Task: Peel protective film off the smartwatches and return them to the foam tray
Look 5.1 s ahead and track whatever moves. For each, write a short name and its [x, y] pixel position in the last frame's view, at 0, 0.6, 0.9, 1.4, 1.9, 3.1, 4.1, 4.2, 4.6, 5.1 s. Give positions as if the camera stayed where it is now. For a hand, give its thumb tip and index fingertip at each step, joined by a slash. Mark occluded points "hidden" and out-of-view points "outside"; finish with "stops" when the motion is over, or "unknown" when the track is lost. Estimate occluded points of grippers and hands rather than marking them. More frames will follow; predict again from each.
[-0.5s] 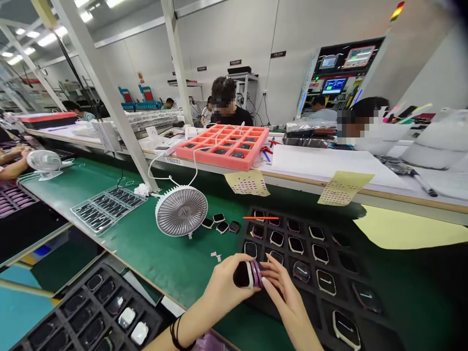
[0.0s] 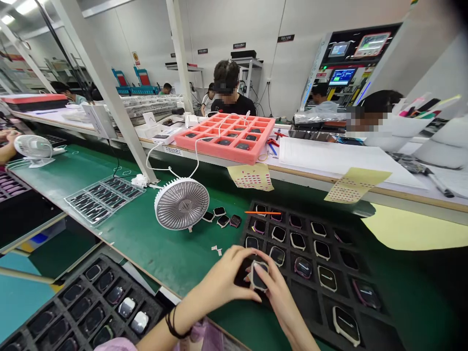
stack of smartwatches: [255, 274] [267, 268] [269, 264] [274, 275] [277, 274] [274, 268] [288, 273] [289, 272] [292, 269] [294, 267]
left hand: [253, 286]/[254, 251] [216, 247]/[217, 248] [239, 244]/[243, 240] [261, 254]/[265, 252] [265, 263]/[273, 261] [249, 253]/[253, 251] [279, 274]/[291, 264] [278, 275]/[291, 262] [273, 278]/[298, 255] [300, 277]/[305, 254]
right hand: [259, 262]/[254, 249] [274, 255]/[263, 247] [279, 256]/[272, 243] [283, 271]/[288, 252] [284, 272]/[293, 252] [284, 264]/[287, 244] [295, 272]/[305, 253] [296, 269]/[303, 250] [274, 264]/[295, 236] [301, 260]/[290, 235]

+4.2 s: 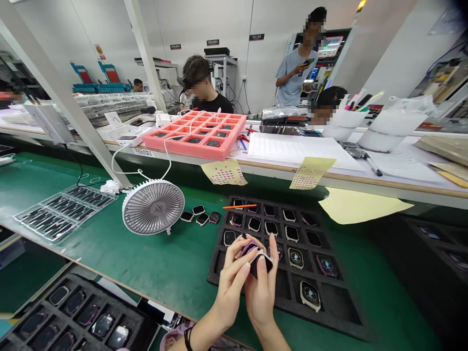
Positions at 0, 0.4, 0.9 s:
left hand: [246, 265]/[258, 250] [245, 268]/[266, 244] [269, 263]/[272, 242]
right hand: [263, 256]/[271, 238] [246, 255]/[264, 227] [267, 248]/[261, 225]

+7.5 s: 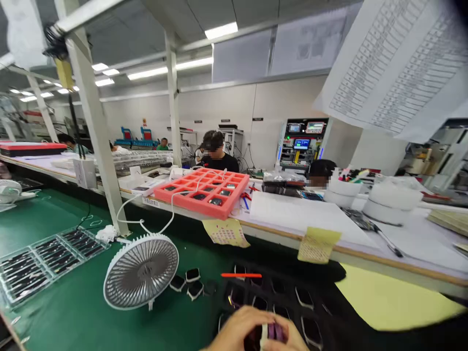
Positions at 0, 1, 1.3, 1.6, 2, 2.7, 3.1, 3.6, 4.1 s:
orange pry stick: [241, 276] [241, 276] [241, 276] [250, 276] [227, 272] [225, 288] [227, 293] [227, 295] [215, 291]
silver smartwatch: [240, 271] [240, 271] [240, 271] [241, 271] [242, 272] [241, 271] [238, 290] [236, 289] [226, 295]

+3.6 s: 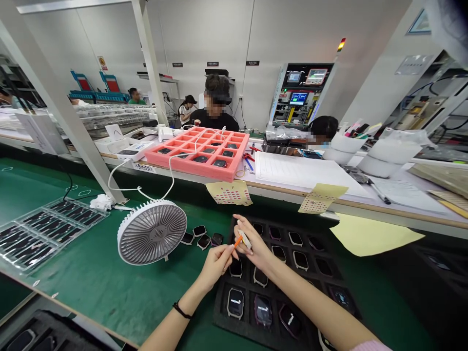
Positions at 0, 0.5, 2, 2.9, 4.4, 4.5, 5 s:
orange pry stick: [236, 245] [225, 243] [220, 264] [242, 261] [205, 261] [207, 268] [205, 265]
silver smartwatch: [245, 240] [235, 244] [242, 225] stops
purple smartwatch: [257, 229] [257, 229] [253, 225] [253, 253] [262, 222] [260, 223] [259, 228]
left hand: [233, 244]/[236, 260] [233, 243]/[228, 254] [219, 267]/[220, 275] [241, 263]/[244, 275] [214, 262]/[208, 279] [213, 267]/[207, 282] [212, 264]/[205, 278]
right hand: [238, 222]/[232, 218] [230, 231]/[228, 227] [250, 223]/[248, 221] [244, 236]/[245, 244] [259, 219]/[257, 219] [259, 220]/[257, 219] [273, 229]/[272, 225]

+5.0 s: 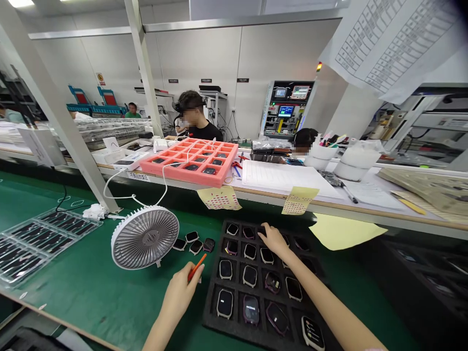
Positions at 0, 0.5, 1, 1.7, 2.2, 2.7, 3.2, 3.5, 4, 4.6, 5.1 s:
orange pry stick: [197, 267] [238, 258] [240, 260] [228, 255] [198, 273] [192, 272] [196, 272] [212, 270] [251, 262] stops
purple smartwatch: [263, 232] [251, 245] [249, 251] [244, 256] [265, 231] [267, 235] stops
silver smartwatch: [283, 240] [283, 240] [283, 240] [283, 240] [283, 238] [283, 236] [283, 235] [282, 236] [260, 257] [260, 257] [258, 262]
left hand: [203, 266]/[196, 280] [236, 260]/[237, 276] [238, 263]/[239, 278] [236, 258]/[233, 274] [207, 271]/[199, 285] [198, 272]/[193, 283] [203, 271]/[202, 276] [217, 270]/[218, 276] [251, 262]/[249, 280] [250, 264]/[249, 284] [250, 266]/[250, 285]
right hand: [262, 233]/[261, 229] [250, 237]/[246, 237] [241, 236]/[243, 245] [237, 241]/[239, 247] [261, 222]/[262, 225] [280, 232]/[280, 231] [278, 234]/[279, 230] [277, 231]/[279, 231] [252, 239]/[252, 247] [252, 239]/[253, 247] [249, 243]/[249, 248]

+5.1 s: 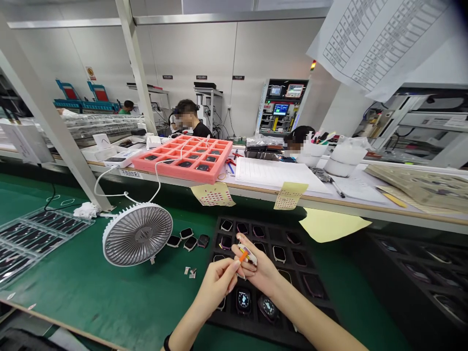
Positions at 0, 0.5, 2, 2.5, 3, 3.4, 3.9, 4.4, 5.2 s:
orange pry stick: [241, 258] [228, 256] [239, 268] [240, 265] [240, 264] [234, 267] [233, 258] [231, 265] [189, 266]
silver smartwatch: [249, 255] [244, 252] [277, 233] stops
purple smartwatch: [293, 238] [293, 238] [253, 247] [247, 256] [246, 258] [247, 267] [252, 256] [244, 271] [295, 237]
left hand: [240, 259]/[241, 278] [236, 257]/[229, 271] [232, 268]/[238, 285] [238, 266]/[240, 286] [237, 264]/[240, 284] [245, 265]/[241, 280] [234, 261]/[230, 277] [235, 265]/[231, 280] [194, 266]/[190, 278]
right hand: [240, 237]/[240, 242] [243, 236]/[245, 240] [255, 236]/[253, 238] [241, 240]/[242, 247] [239, 243]/[241, 255] [242, 247]/[242, 254] [253, 242]/[252, 247] [245, 253]/[242, 255] [297, 248]/[296, 244]

